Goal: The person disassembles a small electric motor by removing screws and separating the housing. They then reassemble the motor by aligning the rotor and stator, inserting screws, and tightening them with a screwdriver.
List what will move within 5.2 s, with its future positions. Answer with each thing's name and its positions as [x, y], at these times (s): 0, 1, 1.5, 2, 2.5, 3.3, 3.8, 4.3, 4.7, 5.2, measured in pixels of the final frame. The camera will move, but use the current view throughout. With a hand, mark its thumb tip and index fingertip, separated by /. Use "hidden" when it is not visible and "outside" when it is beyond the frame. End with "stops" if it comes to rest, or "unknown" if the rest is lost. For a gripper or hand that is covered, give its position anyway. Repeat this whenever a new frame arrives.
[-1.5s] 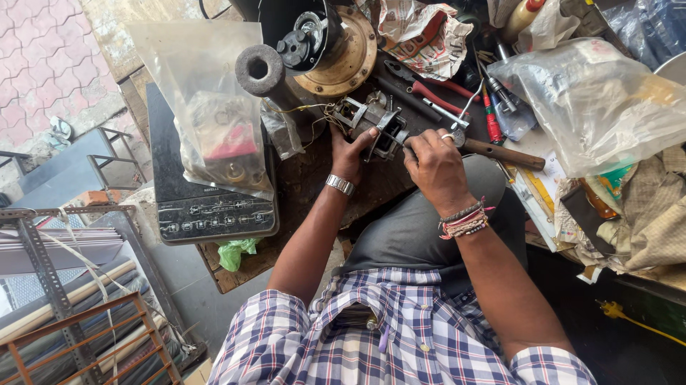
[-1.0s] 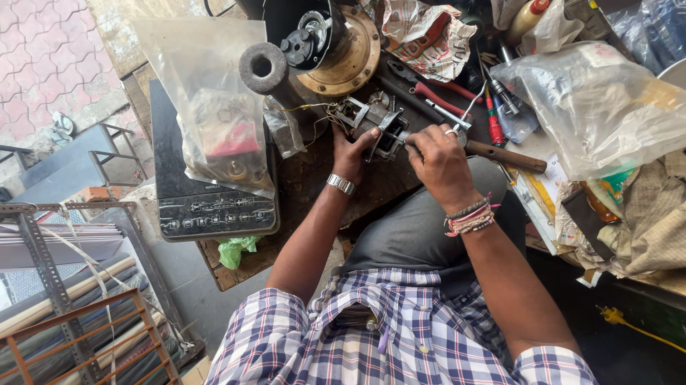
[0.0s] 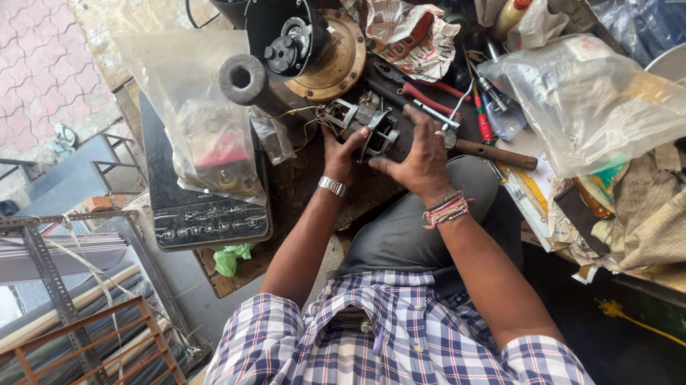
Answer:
right hand: [370, 161]/[404, 111] [376, 164]/[398, 105] [385, 153]/[396, 132] [381, 137]/[394, 134] [386, 123]/[393, 118] [378, 130]/[389, 120] [379, 129]/[390, 121] [375, 132]/[388, 121] [382, 125]/[389, 120] [380, 144]/[383, 139]

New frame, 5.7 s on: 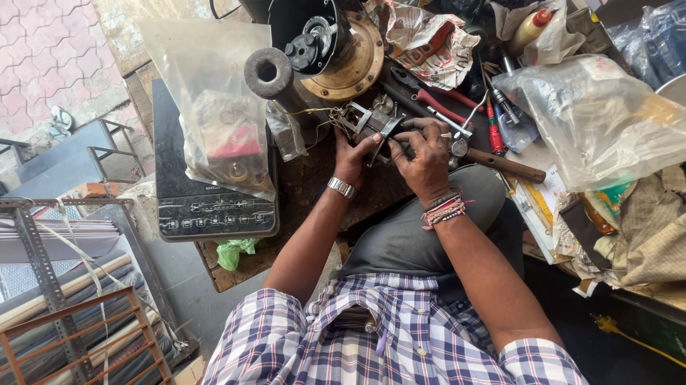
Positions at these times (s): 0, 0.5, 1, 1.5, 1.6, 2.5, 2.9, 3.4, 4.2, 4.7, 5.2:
left hand: [376, 139]/[349, 110] [376, 138]/[348, 111] [350, 117]/[357, 115] [356, 120]/[350, 109] stops

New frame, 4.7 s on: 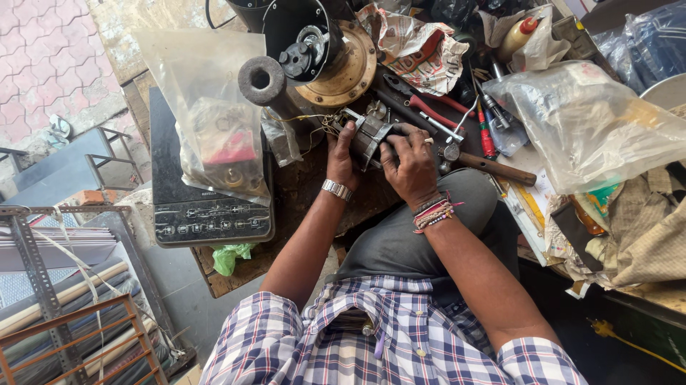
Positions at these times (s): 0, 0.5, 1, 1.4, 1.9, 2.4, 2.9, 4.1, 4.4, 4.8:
small electric motor: [367, 137] [366, 137] [366, 137] [369, 136] [360, 145] [357, 148] [384, 131] stops
long metal screw: hidden hidden hidden hidden hidden hidden [455, 133] [415, 135] stops
left hand: [351, 124]/[346, 114] [350, 125]/[344, 114] [350, 126]/[344, 116] [360, 135]/[343, 115] [336, 138]/[349, 127] [331, 139]/[348, 129] [351, 126]/[387, 117] stops
right hand: [382, 146]/[390, 139] [382, 146]/[388, 138] [381, 150]/[389, 139] [400, 129]/[412, 119] [406, 128]/[406, 121] [400, 126]/[403, 105] [452, 140]/[473, 125] [427, 150]/[412, 132] [424, 164]/[423, 135] [427, 161]/[439, 133]

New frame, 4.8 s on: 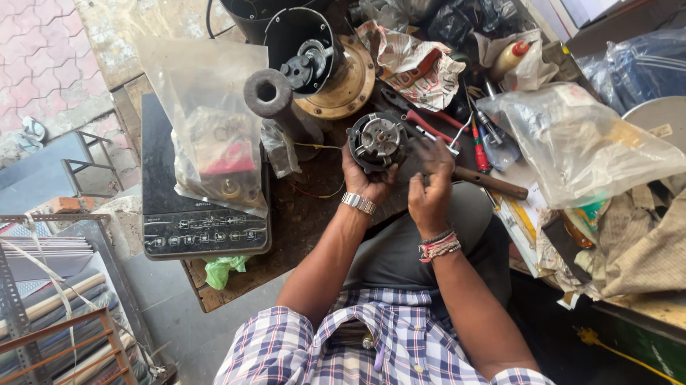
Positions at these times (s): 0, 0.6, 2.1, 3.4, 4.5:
right hand: [422, 176]/[434, 149] [402, 153]/[421, 137] [404, 153]/[421, 138] [405, 162]/[424, 135] [462, 158]/[453, 139]

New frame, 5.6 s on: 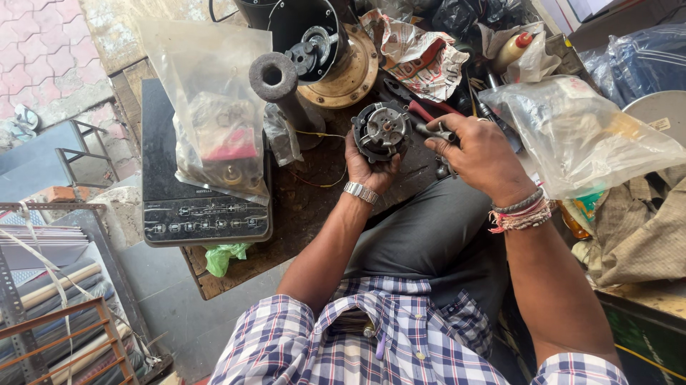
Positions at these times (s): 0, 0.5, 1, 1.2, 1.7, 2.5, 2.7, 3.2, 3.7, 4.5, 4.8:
T-handle socket wrench: [437, 134] [428, 144] [421, 144] [414, 132] [416, 120] [430, 140] [431, 140] [399, 113] [415, 116] [426, 166] [412, 134]
right hand: [426, 141]/[431, 126] [425, 147]/[416, 135] [414, 131]/[416, 112] [419, 125]/[416, 120] [418, 121]/[425, 124] [428, 173]/[430, 114] [428, 193]/[462, 159] [388, 134]/[409, 126] [431, 146]/[411, 132] [428, 154]/[403, 136] [420, 136]/[425, 121]

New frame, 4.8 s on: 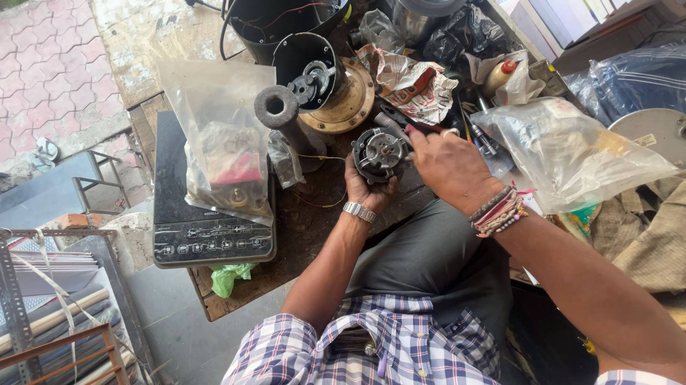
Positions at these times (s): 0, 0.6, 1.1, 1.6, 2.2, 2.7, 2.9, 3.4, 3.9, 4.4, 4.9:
T-handle socket wrench: [406, 148] [413, 163] [419, 170] [401, 152] [412, 162] [414, 171] [402, 171] [398, 149] [400, 152] [394, 155] [408, 157]
right hand: [415, 150]/[419, 136] [422, 158]/[426, 152] [410, 165]/[401, 147] [411, 156]/[412, 140] [421, 155]/[428, 154] [418, 173]/[401, 156] [420, 162]/[419, 158] [405, 160]/[414, 151] [413, 162]/[411, 136] [396, 166]/[416, 161] [423, 171]/[425, 161]

